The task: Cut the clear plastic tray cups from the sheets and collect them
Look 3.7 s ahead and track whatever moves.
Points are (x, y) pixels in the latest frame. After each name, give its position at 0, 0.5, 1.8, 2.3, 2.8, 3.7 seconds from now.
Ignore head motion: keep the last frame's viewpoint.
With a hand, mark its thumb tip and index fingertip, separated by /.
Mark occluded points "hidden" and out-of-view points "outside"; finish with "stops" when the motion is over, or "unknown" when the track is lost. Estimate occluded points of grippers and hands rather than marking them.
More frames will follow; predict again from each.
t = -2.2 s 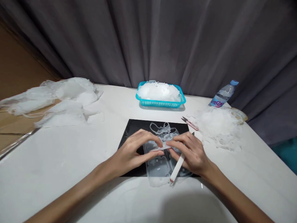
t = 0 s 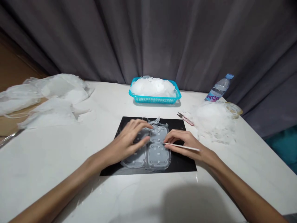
white craft knife: (182, 147) (180, 148) (190, 126) (184, 165) (170, 149) (169, 147)
clear plastic tray cup: (158, 134) (158, 135) (168, 117) (153, 126) (152, 129) (148, 137)
left hand: (149, 138)/(153, 130) (160, 152)/(164, 134) (159, 148)/(156, 121) (156, 127)/(152, 127) (153, 131)/(150, 128) (156, 143)/(149, 138)
right hand: (167, 145)/(165, 145) (165, 147)/(163, 148) (179, 115)/(174, 113) (176, 138)/(163, 134) (159, 139)/(160, 123) (163, 135)/(164, 122)

